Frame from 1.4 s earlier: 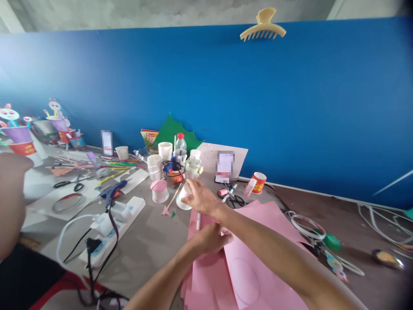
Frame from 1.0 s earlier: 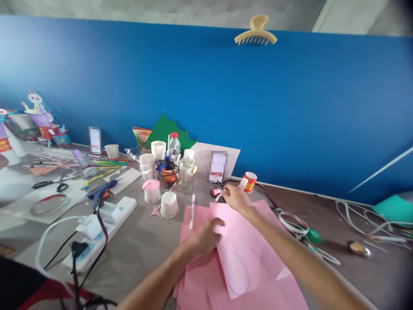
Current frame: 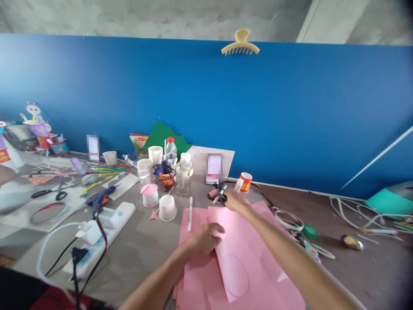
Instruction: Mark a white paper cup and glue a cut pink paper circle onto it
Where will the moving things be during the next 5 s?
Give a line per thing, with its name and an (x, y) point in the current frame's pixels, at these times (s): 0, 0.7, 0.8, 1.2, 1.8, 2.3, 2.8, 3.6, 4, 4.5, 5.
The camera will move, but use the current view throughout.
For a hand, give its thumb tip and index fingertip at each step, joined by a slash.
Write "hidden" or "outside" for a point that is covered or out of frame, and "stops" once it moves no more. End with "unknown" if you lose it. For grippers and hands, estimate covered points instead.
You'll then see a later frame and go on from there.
black-handled scissors: (221, 196) (253, 219) (252, 222) (254, 223) (263, 220) (267, 216) (264, 216) (258, 233) (243, 238) (244, 236) (244, 234)
pink paper sheet with a drawn circle: (245, 248) (230, 224) (227, 221) (223, 211) (230, 210) (243, 210) (248, 221) (219, 194) (219, 194) (225, 197) (228, 199)
left hand: (216, 240)/(224, 232) (204, 215)/(209, 205) (201, 208)/(204, 200) (190, 196)/(188, 189) (194, 199)/(194, 194) (202, 203)/(202, 195) (222, 226)/(217, 216) (200, 202)/(202, 200) (203, 204)/(204, 195) (210, 207)/(211, 197) (213, 209)/(217, 200)
right hand: (224, 201)/(221, 198) (252, 219)/(240, 214) (252, 224)/(239, 218) (257, 225)/(240, 221) (263, 215)/(251, 218) (263, 215)/(254, 211) (256, 218)/(251, 212) (264, 243)/(246, 239) (243, 245)/(230, 242) (244, 239)/(235, 247) (244, 235)/(237, 249)

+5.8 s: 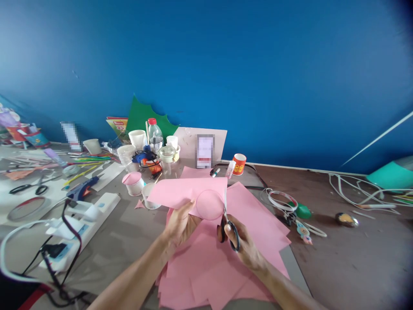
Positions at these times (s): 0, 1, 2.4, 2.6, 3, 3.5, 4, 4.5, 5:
black-handled scissors: (226, 223) (226, 224) (225, 227) (224, 227) (223, 228) (223, 228) (222, 229) (220, 229) (218, 231)
left hand: (197, 198)/(204, 191) (198, 198)/(204, 194) (194, 197)/(198, 194) (193, 197)/(195, 193) (193, 198)/(194, 195) (193, 197)/(195, 197) (192, 196)/(193, 193) (189, 197)/(188, 195) (179, 187)/(183, 187)
right hand: (225, 224)/(223, 237) (224, 226)/(223, 237) (221, 231)/(217, 230) (221, 232)/(217, 231) (220, 232)/(216, 231) (220, 233)/(216, 232) (219, 234)/(216, 234) (216, 237)/(215, 237) (215, 239)/(215, 240)

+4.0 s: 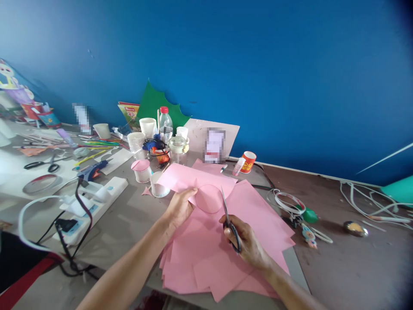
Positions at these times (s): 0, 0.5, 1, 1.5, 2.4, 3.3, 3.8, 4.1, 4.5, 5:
black-handled scissors: (228, 222) (227, 223) (224, 224) (224, 225) (222, 229) stops
left hand: (201, 188)/(202, 185) (197, 188)/(196, 186) (188, 178)/(191, 178) (186, 178)/(190, 178) (187, 177)/(188, 178) (187, 177)/(186, 178) (190, 179)/(188, 181) (196, 183)/(192, 187) (197, 186)/(195, 188) (196, 186)/(196, 187)
right hand: (226, 227)/(221, 227) (223, 229)/(221, 229) (221, 231)/(219, 233) (220, 231)/(219, 233) (217, 237)/(218, 235) (217, 240)/(216, 236) (217, 240)/(218, 235) (218, 238)/(217, 233) (218, 239)/(216, 234) (218, 241)/(217, 236)

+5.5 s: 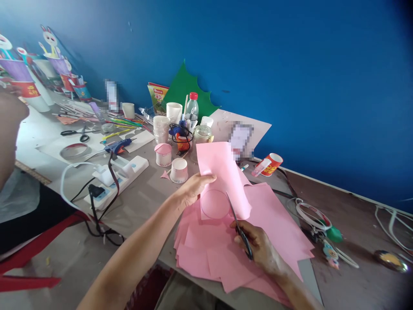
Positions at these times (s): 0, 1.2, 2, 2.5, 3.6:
black-handled scissors: (238, 227) (239, 229) (239, 229) (244, 227) (237, 218)
pink paper sheet with a drawn circle: (222, 179) (222, 181) (222, 181) (227, 181) (238, 178)
left hand: (218, 178)/(217, 180) (218, 179)/(218, 179) (217, 178)/(216, 180) (221, 178)/(224, 179) (224, 188)/(224, 188)
right hand: (232, 234)/(231, 232) (233, 237)/(232, 234) (235, 239)/(233, 235) (242, 234)/(236, 233) (232, 224)/(228, 217)

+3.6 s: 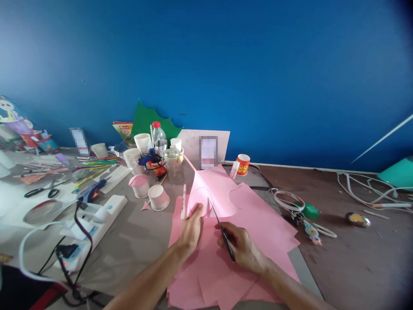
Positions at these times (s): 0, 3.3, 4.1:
black-handled scissors: (221, 230) (219, 247) (223, 231)
pink paper sheet with a drawn circle: (212, 189) (227, 205) (225, 200)
left hand: (201, 204)/(202, 204) (197, 204)/(200, 203) (192, 200)/(203, 200)
right hand: (218, 238)/(214, 232) (223, 263)/(208, 254) (225, 231)/(219, 244)

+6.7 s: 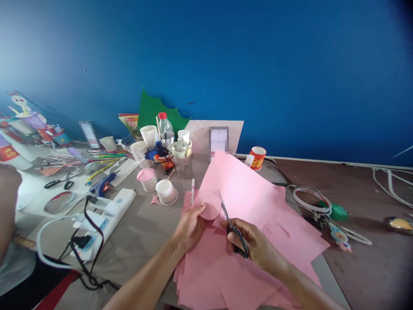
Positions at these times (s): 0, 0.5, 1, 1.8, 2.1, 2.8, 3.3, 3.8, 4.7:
black-handled scissors: (230, 226) (229, 225) (229, 225) (230, 225) (229, 225) (227, 229) (230, 229) (232, 232) (223, 215)
pink paper sheet with a drawn circle: (240, 191) (240, 192) (239, 191) (237, 194) (237, 195) (234, 192) (235, 188) (231, 191) (227, 183)
left hand: (207, 201)/(211, 199) (208, 202)/(214, 201) (208, 202)/(215, 201) (209, 202)/(212, 202) (207, 203)/(210, 209) (219, 212)/(219, 214) (209, 202)/(219, 206) (209, 203)/(217, 206) (205, 200)/(209, 203)
right hand: (227, 232)/(227, 234) (226, 231)/(226, 235) (225, 233)/(226, 236) (226, 235)/(226, 235) (225, 235)/(225, 232) (222, 238)/(223, 236) (224, 238)/(223, 227) (226, 242)/(225, 230) (217, 224)/(219, 216)

